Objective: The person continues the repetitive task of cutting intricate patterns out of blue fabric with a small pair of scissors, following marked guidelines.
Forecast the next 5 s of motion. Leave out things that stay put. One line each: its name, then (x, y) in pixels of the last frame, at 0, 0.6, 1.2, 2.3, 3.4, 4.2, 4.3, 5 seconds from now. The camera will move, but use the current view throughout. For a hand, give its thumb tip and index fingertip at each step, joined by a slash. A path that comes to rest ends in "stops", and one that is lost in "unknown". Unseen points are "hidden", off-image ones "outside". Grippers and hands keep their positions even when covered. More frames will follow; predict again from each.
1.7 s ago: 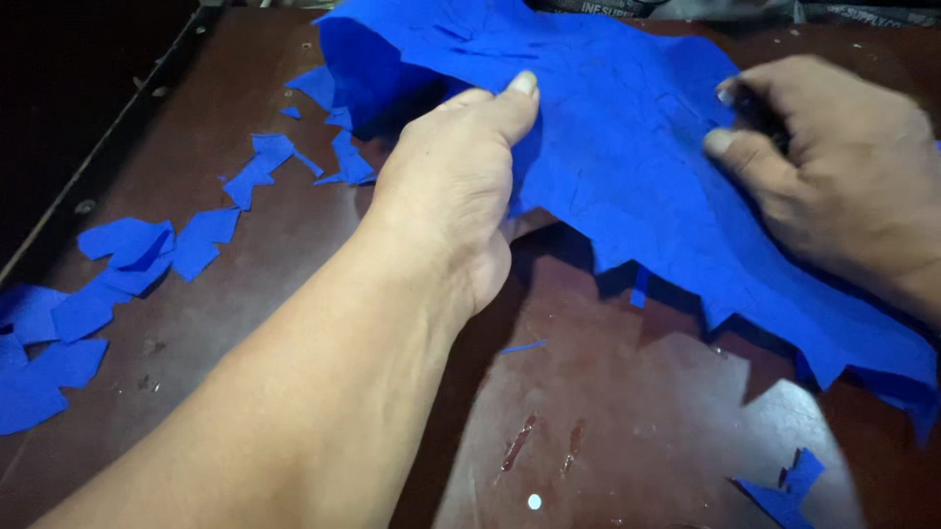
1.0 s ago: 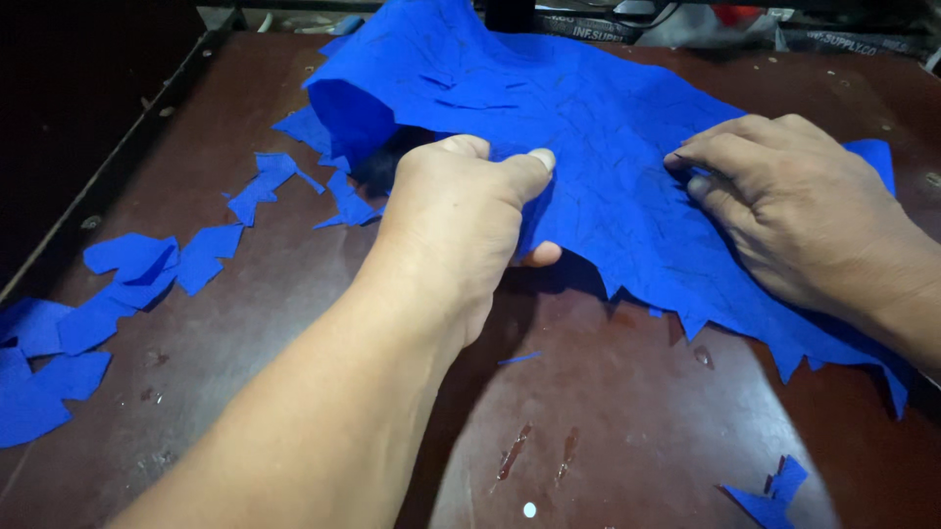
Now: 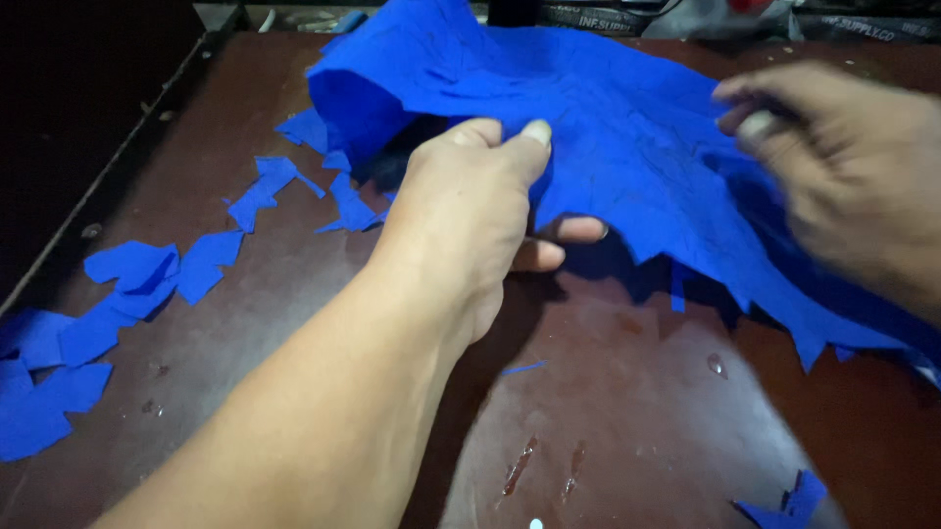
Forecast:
large blue fabric sheet: (617, 154) (600, 140) (632, 152) (639, 147) (644, 150) (634, 161) stops
small black scissors: (767, 112) (713, 189) (774, 130) (651, 292) stops
left hand: (543, 125)/(552, 140) (465, 66)/(547, 109) (561, 175)/(561, 167) (576, 155)/(534, 174) (588, 168)/(573, 193) (585, 179)/(549, 201) (588, 178)/(554, 197) (583, 192)/(541, 208)
right hand: (752, 112)/(718, 90) (691, 196)/(676, 175) (720, 153)/(722, 137) (645, 205)/(573, 241) (643, 210)/(602, 240) (636, 209)/(600, 242) stops

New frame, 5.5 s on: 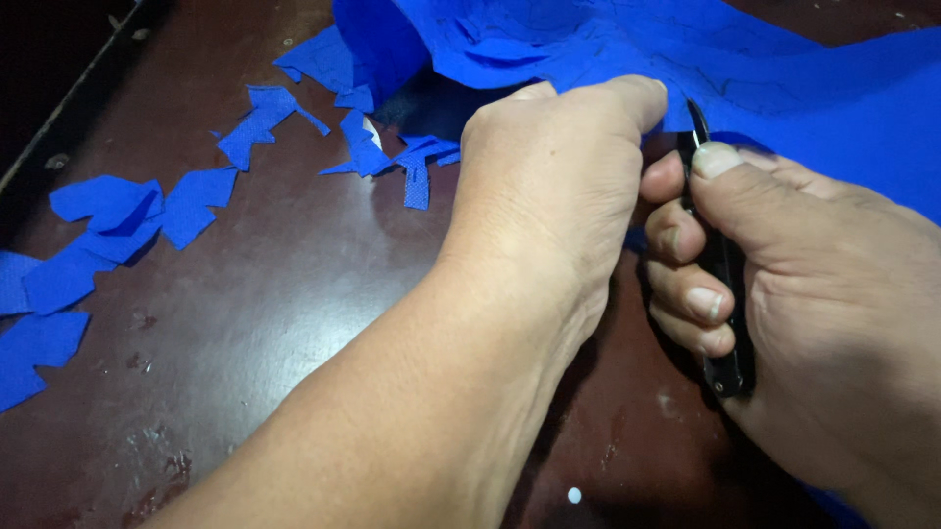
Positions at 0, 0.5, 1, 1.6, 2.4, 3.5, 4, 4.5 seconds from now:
large blue fabric sheet: (720, 76) (720, 80) (720, 78) (725, 69) (727, 74) (715, 82) (672, 77) (697, 83)
small black scissors: (715, 250) (715, 247) (715, 247) (720, 249) (721, 250) (730, 288) (779, 98) (741, 207)
left hand: (650, 122)/(600, 133) (656, 125)/(604, 133) (653, 128)/(608, 134) (650, 131)/(613, 134) (656, 129)/(613, 140) (644, 145)/(591, 145) (632, 138)/(626, 125) (590, 134)/(556, 82)
right hand: (688, 150)/(657, 189) (690, 151)/(655, 186) (685, 148)/(658, 187) (695, 149)/(654, 187) (701, 145)/(657, 187) (694, 180)/(639, 223) (781, 12)/(718, 53) (704, 128)/(654, 150)

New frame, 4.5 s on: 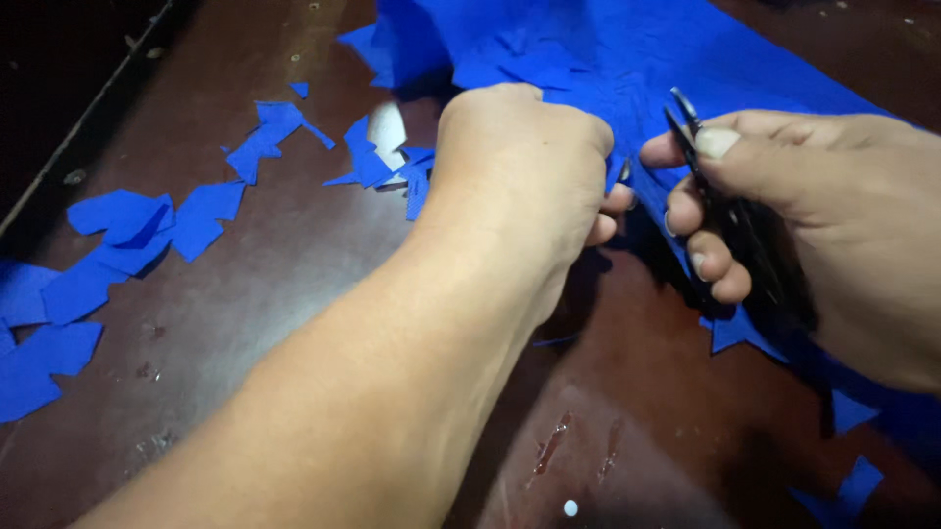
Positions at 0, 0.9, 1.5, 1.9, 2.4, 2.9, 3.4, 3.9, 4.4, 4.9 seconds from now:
large blue fabric sheet: (691, 96) (668, 116) (654, 123) (638, 112) (652, 110) (651, 110) (649, 115) (657, 113) (669, 109) (674, 110)
small black scissors: (738, 217) (708, 243) (678, 237) (674, 232) (681, 231) (665, 226) (658, 235) (654, 235) (659, 240) (658, 242)
left hand: (585, 147)/(553, 94) (533, 59)/(504, 82) (561, 155)/(526, 148) (537, 145)/(527, 140) (525, 134)/(521, 131) (536, 132)/(531, 141) (545, 141)/(535, 139) (553, 126)/(555, 103) (566, 162)/(557, 91) (571, 159)/(560, 91)
right hand: (699, 139)/(651, 160) (638, 157)/(582, 230) (630, 155)/(572, 212) (620, 146)/(566, 210) (634, 143)/(568, 212) (614, 138)/(565, 203) (607, 149)/(585, 209) (601, 143)/(605, 244) (615, 148)/(607, 228) (603, 153)/(622, 229)

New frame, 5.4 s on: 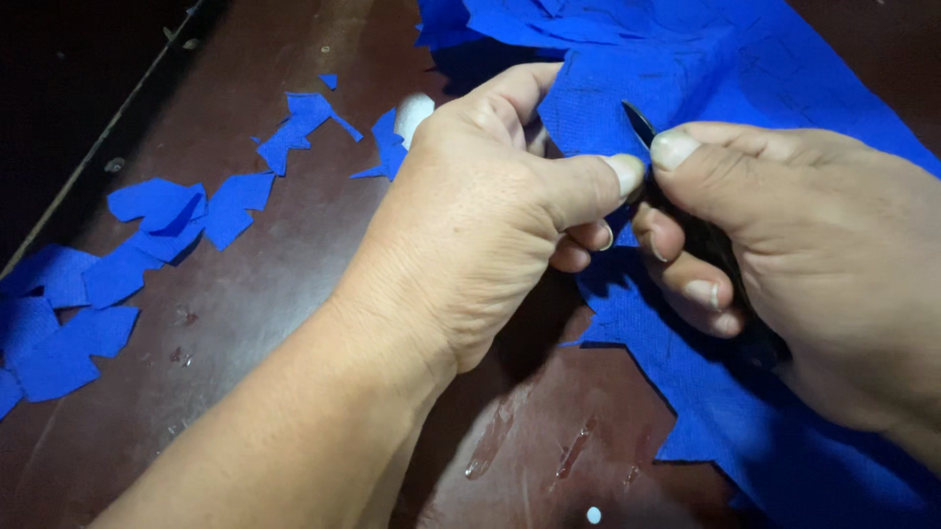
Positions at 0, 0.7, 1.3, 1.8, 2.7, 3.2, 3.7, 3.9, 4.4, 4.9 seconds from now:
large blue fabric sheet: (728, 106) (735, 102) (730, 102) (727, 242) (704, 252) (683, 277) (680, 273) (678, 278) (682, 288) (691, 297)
small black scissors: (703, 240) (704, 242) (707, 241) (781, 167) (716, 135) (716, 192) (706, 191) (702, 191) (703, 200) (706, 208)
left hand: (636, 173)/(618, 130) (607, 88)/(564, 146) (620, 107)/(590, 160) (585, 156)/(585, 139) (573, 148)/(561, 146) (569, 117)/(554, 125) (561, 97)/(563, 120) (563, 98)/(572, 127) (560, 90)/(570, 129) (557, 87)/(559, 131)
right hand: (653, 146)/(651, 223) (651, 143)/(666, 240) (647, 143)/(662, 215) (732, 76)/(667, 141) (667, 62)/(619, 118) (662, 132)/(601, 180) (649, 139)/(598, 191) (652, 137)/(592, 186) (647, 136)/(587, 192) (644, 144)/(590, 208)

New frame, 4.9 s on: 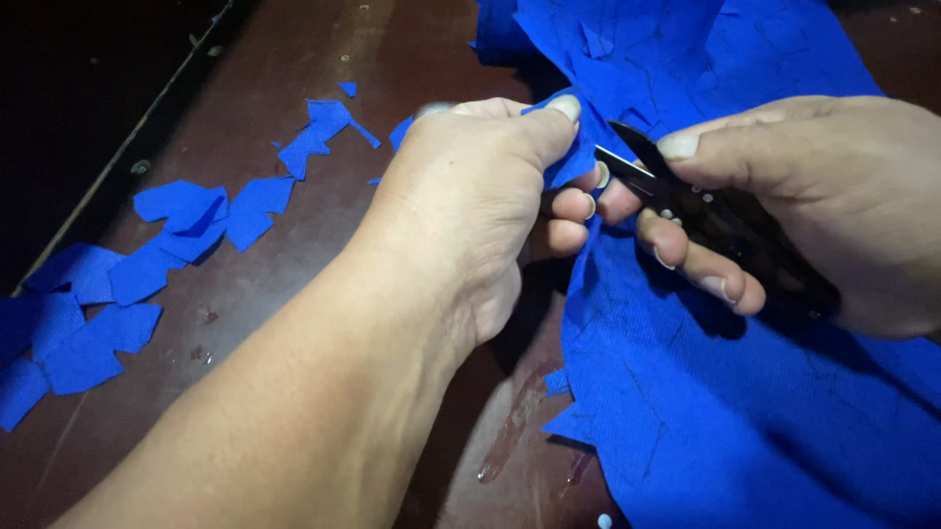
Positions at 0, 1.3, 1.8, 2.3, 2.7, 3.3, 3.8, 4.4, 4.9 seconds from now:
large blue fabric sheet: (706, 309) (703, 297) (690, 286) (721, 308) stops
small black scissors: (720, 220) (720, 197) (706, 179) (731, 173) (733, 176) (716, 200) stops
small notched blue fabric cutout: hidden hidden hidden (613, 102) (597, 71) (608, 115) (615, 120) (618, 119) (625, 125)
left hand: (576, 100)/(578, 144) (607, 144)/(611, 174) (586, 164)/(629, 156) (612, 108)/(585, 109) (593, 71)/(578, 95) (599, 94)/(579, 131) (605, 96)/(576, 139) (610, 97)/(580, 140) (620, 114)/(581, 151)
right hand: (660, 157)/(605, 218) (656, 127)/(642, 196) (649, 108)/(636, 163) (698, 69)/(647, 125) (721, 79)/(673, 109) (675, 113)/(623, 174) (665, 115)/(630, 176) (655, 112)/(636, 177) (656, 111)/(642, 180)

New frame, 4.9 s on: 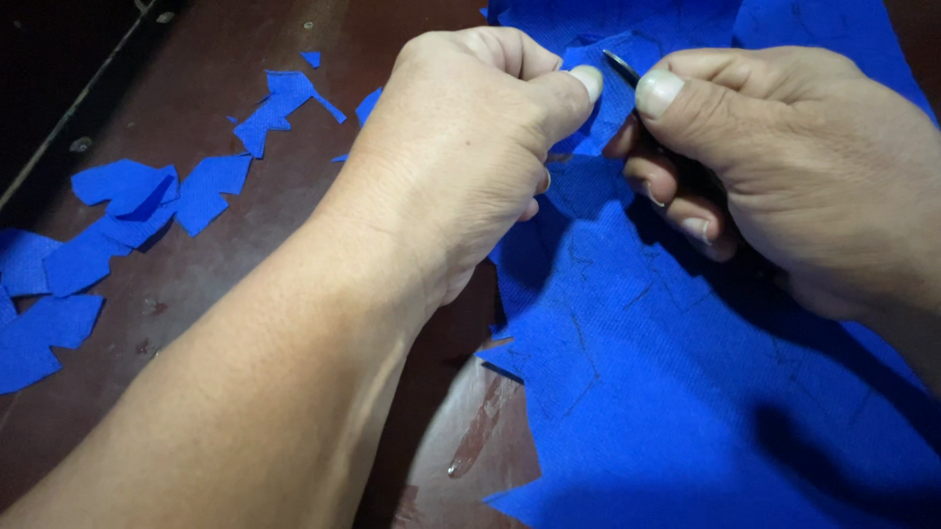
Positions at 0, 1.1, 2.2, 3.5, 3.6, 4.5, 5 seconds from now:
small black scissors: (691, 170) (747, 141) (705, 156) (699, 167) stops
small notched blue fabric cutout: (600, 88) (634, 76) (573, 55) (581, 59) (579, 59) (584, 65) (587, 67)
left hand: (595, 77)/(552, 117) (608, 44)/(589, 75) (556, 49)/(524, 81) (579, 72)/(556, 89) (579, 70)/(556, 90) (576, 73)/(548, 92) (570, 71)/(555, 90)
right hand: (634, 74)/(620, 150) (659, 86)/(691, 71) (677, 89)/(612, 84) (659, 75)/(618, 122) (657, 79)/(616, 121) (655, 90)/(618, 126) (656, 90)/(625, 133)

